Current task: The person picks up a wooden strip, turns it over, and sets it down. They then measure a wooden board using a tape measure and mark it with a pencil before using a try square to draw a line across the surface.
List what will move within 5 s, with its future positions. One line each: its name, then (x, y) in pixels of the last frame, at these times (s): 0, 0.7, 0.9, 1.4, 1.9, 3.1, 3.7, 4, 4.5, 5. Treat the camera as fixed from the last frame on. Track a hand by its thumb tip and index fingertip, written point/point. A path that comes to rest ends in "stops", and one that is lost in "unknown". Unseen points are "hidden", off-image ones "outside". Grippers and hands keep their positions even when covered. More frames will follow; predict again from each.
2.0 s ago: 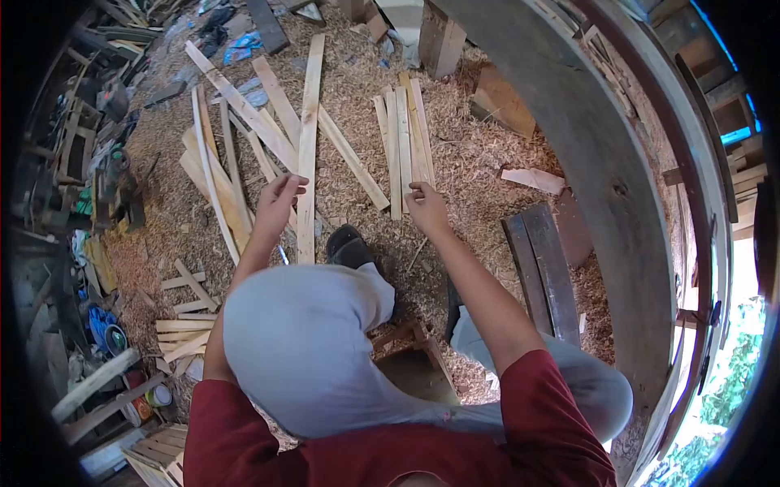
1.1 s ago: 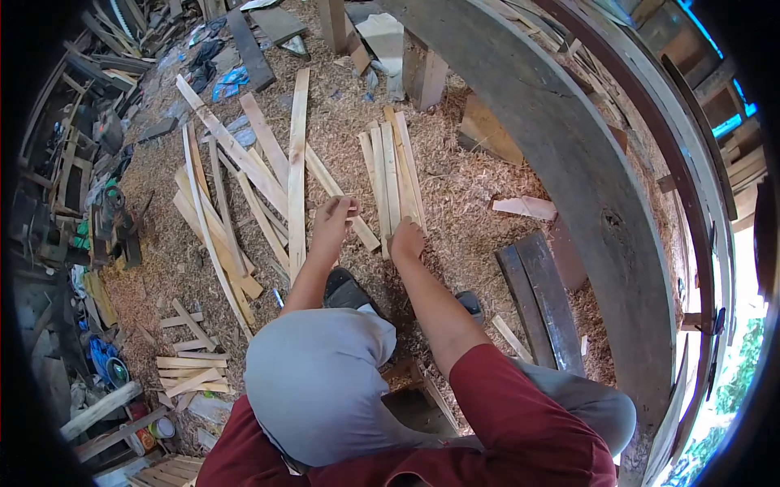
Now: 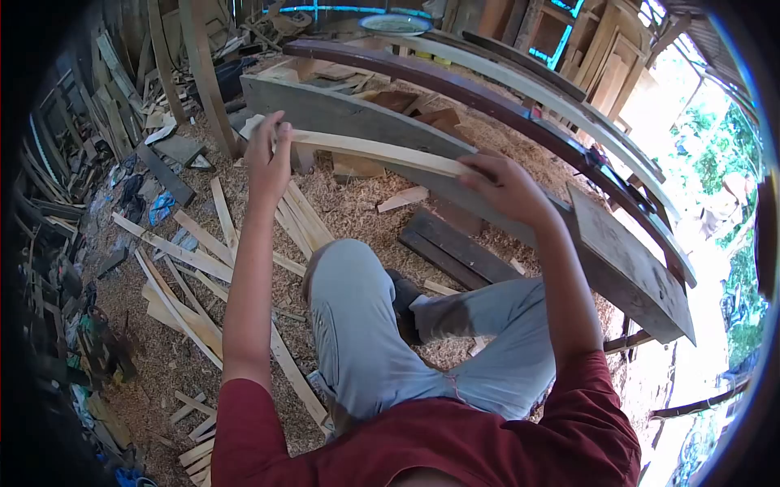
pale wooden strip: (372, 149) (471, 130) (505, 138) (600, 181) (610, 190) (615, 210) (610, 212) (603, 204) (600, 202) (594, 198)
left hand: (284, 126)/(277, 114) (367, 48)/(357, 44) (477, 48)/(465, 32) (617, 116)/(612, 100) (573, 121)/(572, 120) (566, 209)/(575, 199) (549, 210)/(559, 201) (544, 202)/(551, 192) (535, 182)/(547, 179) (539, 172)/(546, 164)
right hand: (467, 178)/(462, 163) (543, 208)/(534, 186) (520, 230)/(517, 205) (562, 247)/(569, 219) (612, 254)/(617, 225) (629, 251)/(624, 236) (625, 254)/(618, 232) (623, 247)/(615, 225) (616, 243)/(611, 224) (611, 237)/(609, 221)

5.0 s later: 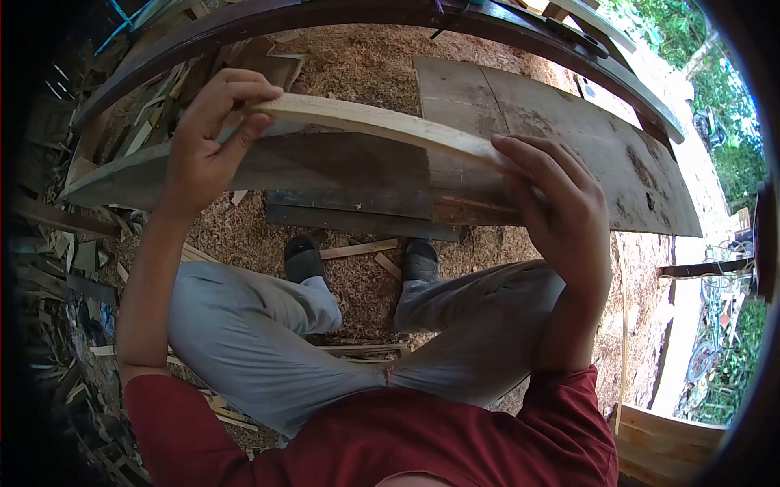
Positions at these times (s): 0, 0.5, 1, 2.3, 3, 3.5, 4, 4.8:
pale wooden strip: (408, 128) (370, 136) (309, 137) (234, 186) (157, 216) (221, 270) (184, 254) (184, 254)
left hand: (273, 124)/(279, 97) (230, 128)/(239, 113) (151, 135)/(165, 122) (86, 175)/(91, 162) (52, 281)/(47, 249) (202, 286)/(200, 277) (155, 290)/(154, 284) (187, 335)/(191, 332)
right hand: (522, 173)/(502, 141) (490, 187)/(475, 161) (440, 205)/(409, 166) (300, 285)/(270, 253) (228, 307)/(200, 287) (289, 290)/(281, 278) (225, 276)/(227, 253) (223, 305)/(219, 292)

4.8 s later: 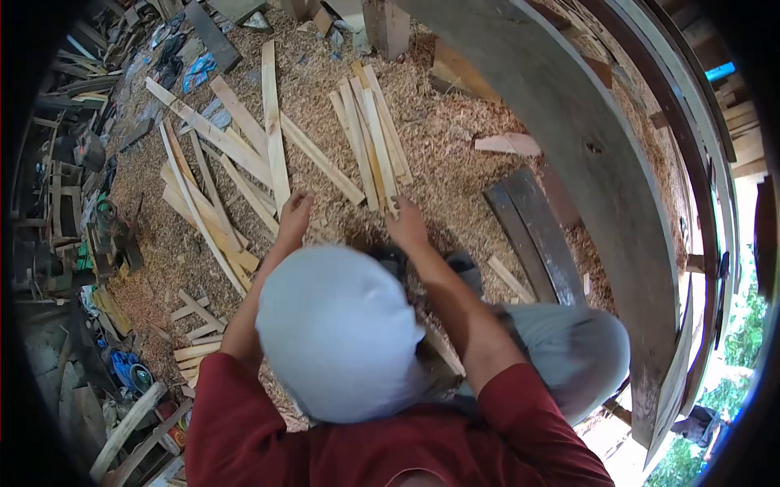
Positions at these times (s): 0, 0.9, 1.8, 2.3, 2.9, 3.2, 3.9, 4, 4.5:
purple and blue tape measure: (724, 266) (724, 266) (725, 270) (726, 365) hidden hidden hidden outside outside
left hand: (310, 194)/(314, 193) outside (757, 240)/(753, 246) (739, 352)/(735, 351) unknown
right hand: (388, 213)/(394, 197) (537, 99)/(545, 79) (729, 271)/(734, 272) unknown

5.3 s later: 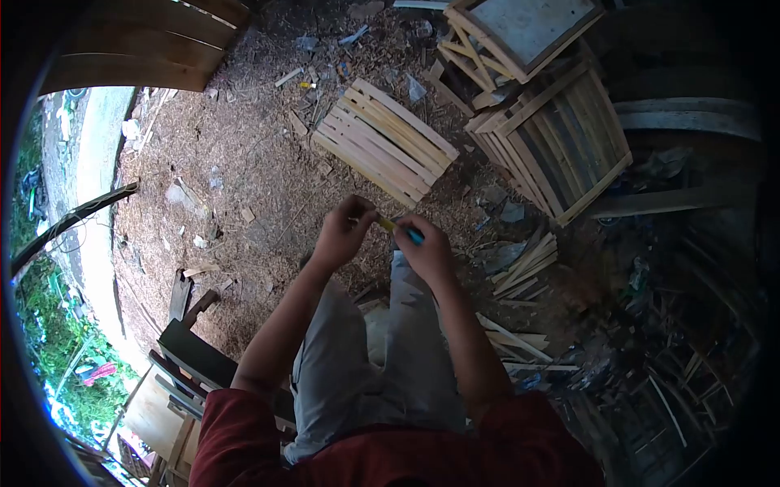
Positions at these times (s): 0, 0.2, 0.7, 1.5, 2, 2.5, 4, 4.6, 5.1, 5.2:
purple and blue tape measure: (413, 235) (380, 197) (343, 152) (422, 209) (425, 214) (423, 213) (361, 385) (299, 425) (301, 405) (310, 406)
left hand: (374, 216)/(372, 212) (338, 174)/(338, 173) (314, 134)/(310, 132) (319, 135)/(313, 136) (318, 135)/(313, 136) (318, 136)/(310, 133) (368, 378)/(365, 373) (313, 432)/(316, 429) (311, 407)/(313, 403) (319, 405)/(322, 401)
right hand: (397, 229)/(400, 225) (366, 195)/(371, 193) (335, 148)/(341, 150) (412, 203)/(420, 205) (420, 205)/(425, 208) (418, 207)/(424, 208) (367, 385)/(368, 387) (305, 421)/(307, 418) (308, 405)/(309, 403) (318, 408)/(318, 406)

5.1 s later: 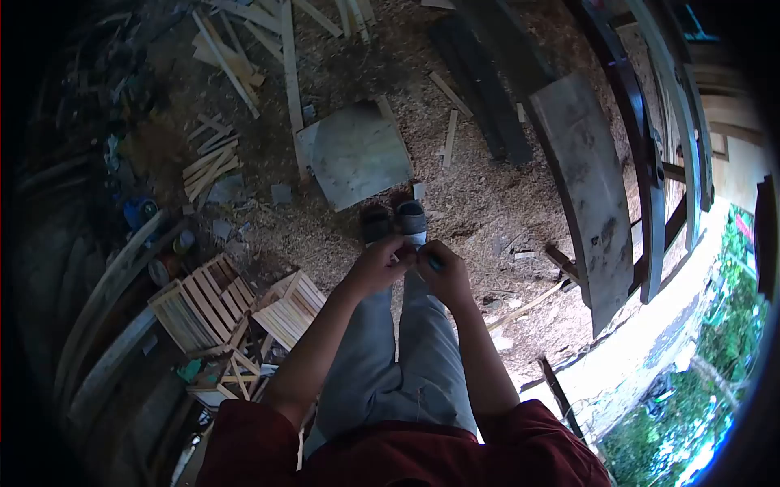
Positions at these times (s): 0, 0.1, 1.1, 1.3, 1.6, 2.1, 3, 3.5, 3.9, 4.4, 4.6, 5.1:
purple and blue tape measure: (433, 262) (413, 260) (355, 266) (360, 265) (374, 261) (403, 269) (471, 280) (519, 237) (597, 189) (594, 168) (588, 145) (569, 93)
stained grey-brown plywood board: (591, 195) (591, 195) (591, 195) (591, 195) (591, 195) (591, 195) (591, 195) (591, 195) (591, 195) (586, 174) stops
left hand: (413, 257)/(411, 251) (394, 258)/(392, 251) (321, 270)/(319, 267) (330, 272)/(326, 267) (341, 266)/(337, 262) (369, 269)/(362, 267) (446, 276)/(442, 269) (500, 222)/(496, 218) (559, 119)/(558, 115) (542, 110)/(532, 91) (539, 109)/(533, 91) (530, 100)/(529, 82)
right hand: (419, 259)/(422, 251) (398, 258)/(403, 249) (349, 267)/(355, 262) (354, 266)/(361, 262) (367, 259)/(374, 256) (392, 265)/(399, 263) (457, 272)/(461, 271) (505, 230)/(506, 232) (592, 179)/(588, 186) (592, 160)/(586, 168) (585, 137)/(581, 144) (564, 84)/(565, 95)

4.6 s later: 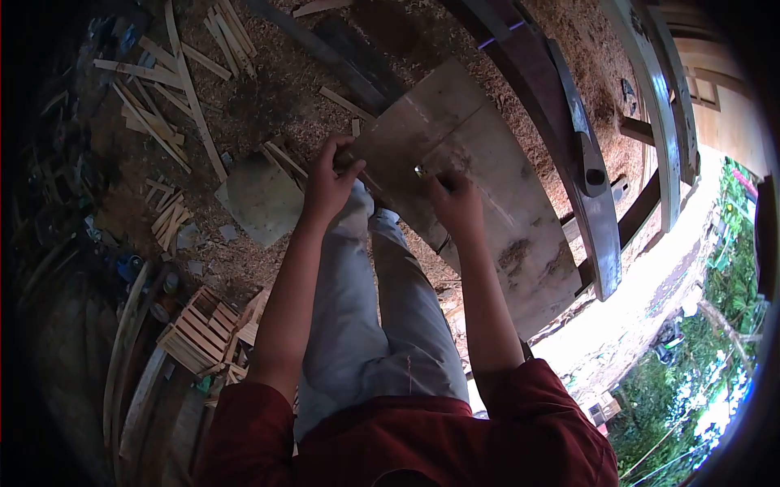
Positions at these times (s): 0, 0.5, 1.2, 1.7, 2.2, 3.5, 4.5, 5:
purple and blue tape measure: (440, 184) (400, 124) (386, 128) (386, 134) (433, 166) (475, 233) (500, 263) (508, 274)
left hand: (360, 163)/(351, 140) (343, 159)/(342, 132) (350, 152)/(361, 113) (351, 153)/(364, 120) (358, 150)/(371, 117) (421, 178)/(371, 116) (417, 177)/(369, 115) unknown
right hand: (429, 180)/(434, 182) (385, 119)/(401, 124) (373, 120)/(390, 130) (378, 127)/(394, 141) (423, 159)/(445, 162) (474, 244)/(489, 228) (499, 271)/(511, 260) (504, 280)/(516, 271)

